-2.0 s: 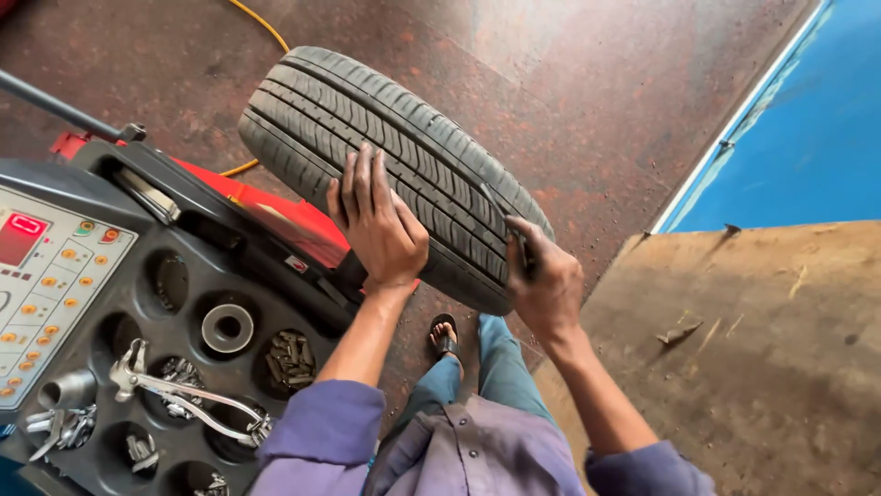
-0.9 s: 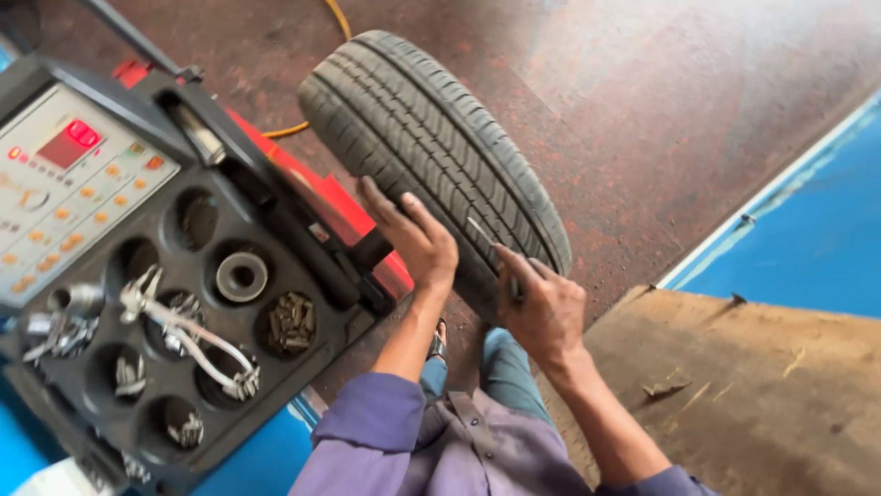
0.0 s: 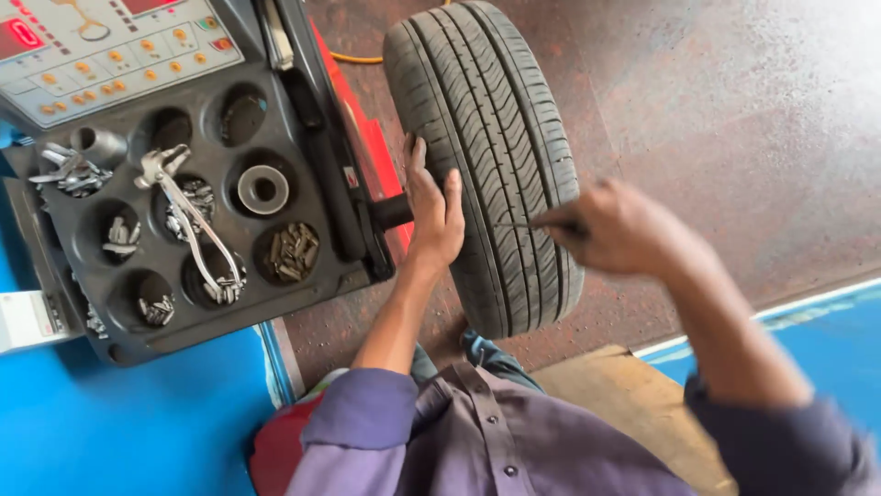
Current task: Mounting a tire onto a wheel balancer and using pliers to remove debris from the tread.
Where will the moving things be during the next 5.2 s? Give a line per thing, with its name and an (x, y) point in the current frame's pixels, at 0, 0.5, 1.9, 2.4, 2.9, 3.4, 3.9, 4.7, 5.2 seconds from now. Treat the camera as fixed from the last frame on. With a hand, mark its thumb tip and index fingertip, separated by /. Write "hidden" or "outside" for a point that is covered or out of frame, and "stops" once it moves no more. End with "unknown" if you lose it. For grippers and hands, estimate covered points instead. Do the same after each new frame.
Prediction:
black car tire on wheel: (485, 168) (490, 178) (489, 175) (487, 177) (484, 170) (483, 171) (466, 163) (486, 178) (474, 179)
black-handled screwdriver: (540, 225) (519, 169) (564, 223) (547, 233) (531, 177) (515, 197) (530, 180) (522, 154) (510, 164)
left hand: (454, 175)/(417, 140) (452, 170)/(416, 136) (440, 150)/(411, 121) (432, 135)/(406, 111) (433, 137)/(408, 110) (435, 141)/(407, 115) (432, 138)/(401, 110) (441, 232)/(440, 227) (436, 230)/(435, 227)
right hand: (555, 234)/(534, 224) (525, 185)/(526, 176) (563, 231)/(550, 222) (555, 243)/(539, 228) (541, 180)/(533, 182) (529, 208)/(529, 212) (531, 187)/(527, 186) (528, 157)/(513, 151) (526, 165)/(507, 166)

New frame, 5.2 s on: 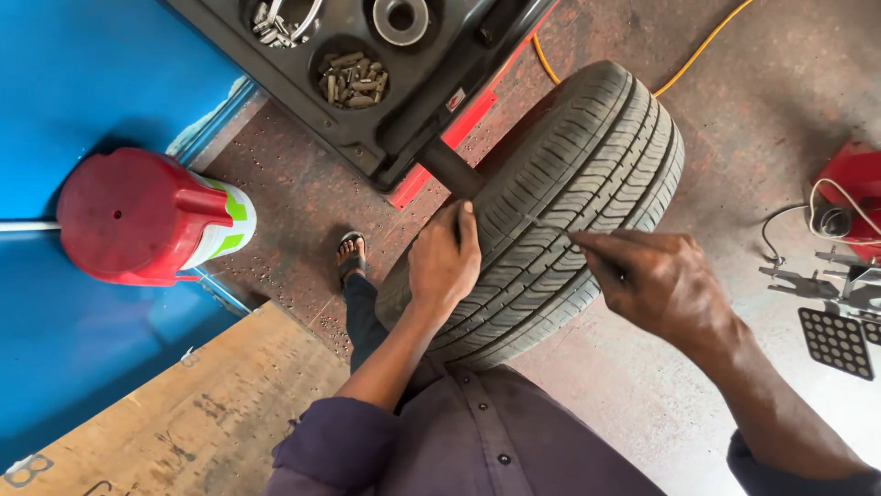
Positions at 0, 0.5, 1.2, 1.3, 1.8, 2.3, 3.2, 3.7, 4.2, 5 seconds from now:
black car tire on wheel: (534, 215) (527, 196) (548, 228) (559, 231) (556, 233) (590, 236) (592, 243) (579, 261) (602, 260) (599, 252)
black-handled screwdriver: (578, 240) (597, 259) (622, 284) (629, 294) (573, 366) (545, 368) (468, 362) (474, 340) (494, 354) (499, 337)
left hand: (468, 206)/(465, 204) (466, 204)/(464, 198) (483, 222)/(470, 199) (484, 236)/(467, 205) (554, 209)/(520, 153) (566, 233)/(583, 172) (552, 260)/(594, 228) (555, 265)/(599, 234) (560, 270)/(604, 242) (550, 267)/(595, 245)
right hand: (586, 256)/(575, 238) (543, 236)/(543, 233) (618, 294)/(629, 272) (626, 306)/(638, 286) (580, 364)/(586, 344) (539, 388)/(545, 358) (464, 354)/(494, 366) (456, 343)/(486, 341) (472, 352)/(494, 337) (480, 340)/(515, 332)

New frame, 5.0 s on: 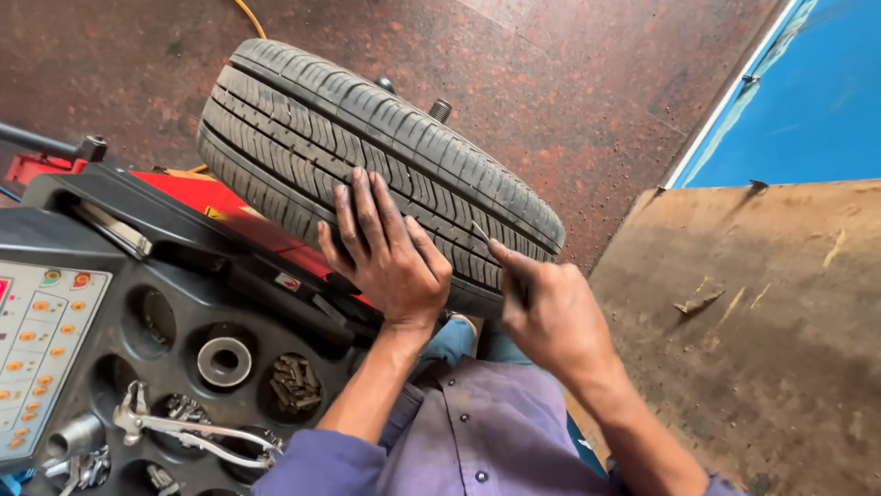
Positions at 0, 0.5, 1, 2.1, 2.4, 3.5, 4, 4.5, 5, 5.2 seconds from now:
black car tire on wheel: (380, 171) (371, 195) (366, 214) (359, 179) (355, 172) (340, 215) (331, 216) (343, 227) (370, 215) (359, 223)
black-handled screwdriver: (500, 258) (489, 271) (493, 279) (495, 264) (486, 269) (471, 302) (445, 216) (466, 244) (407, 212) (387, 213)
left hand: (410, 221)/(373, 178) (405, 238)/(366, 196) (394, 244)/(360, 205) (402, 241)/(371, 201) (408, 243)/(377, 200) (356, 249)/(324, 209) (338, 247)/(301, 211) (338, 239)/(281, 215) (357, 288)/(333, 294) (348, 301)/(327, 301)
right hand: (506, 279)/(492, 239) (496, 296)/(491, 252) (494, 273)/(496, 230) (510, 282)/(497, 255) (487, 292)/(478, 250) (478, 317)/(464, 286) (474, 235)/(453, 234) (476, 260)/(464, 263) (414, 213)/(397, 215) (393, 189)/(396, 181)

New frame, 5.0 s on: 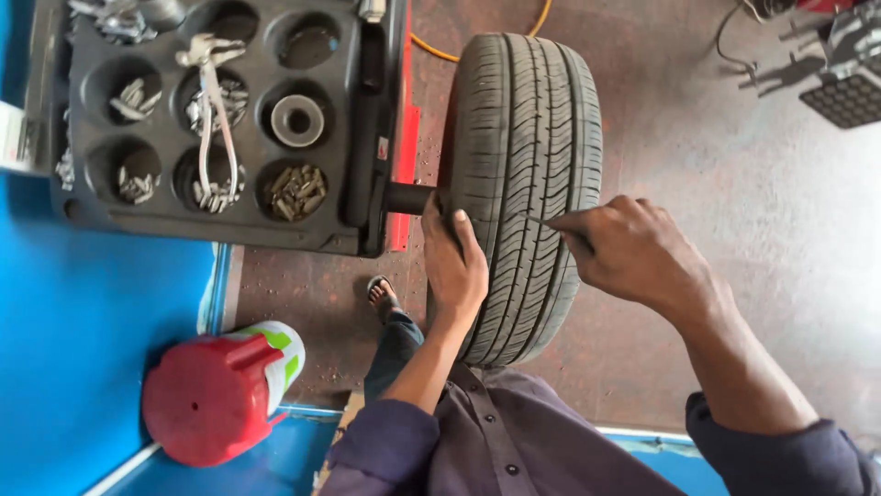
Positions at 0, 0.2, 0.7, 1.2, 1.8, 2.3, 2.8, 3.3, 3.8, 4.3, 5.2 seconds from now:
black car tire on wheel: (520, 200) (513, 194) (494, 192) (492, 212) (482, 199) (504, 208) (504, 200) (493, 181) (499, 177) (506, 180) (517, 169)
black-handled screwdriver: (562, 230) (535, 213) (572, 230) (513, 243) (508, 205) (505, 208) (545, 125) (531, 146) (535, 139) (521, 148) (530, 237)
left hand: (462, 213)/(432, 193) (448, 210)/(425, 190) (436, 236)/(415, 209) (430, 244)/(401, 222) (427, 218)/(400, 195) (437, 216)/(401, 198) (498, 196)/(447, 177) (499, 178)/(442, 166) (482, 189)/(446, 171) (475, 194)/(448, 175) (482, 187)/(450, 170)
right hand: (567, 236)/(552, 223) (563, 211)/(562, 210) (569, 237)/(547, 226) (548, 261)/(514, 238) (546, 211)/(521, 207) (538, 204)/(507, 192) (549, 128)/(532, 120) (563, 159)/(516, 143) (559, 149)/(522, 135) (552, 160)/(511, 145) (532, 249)/(536, 223)

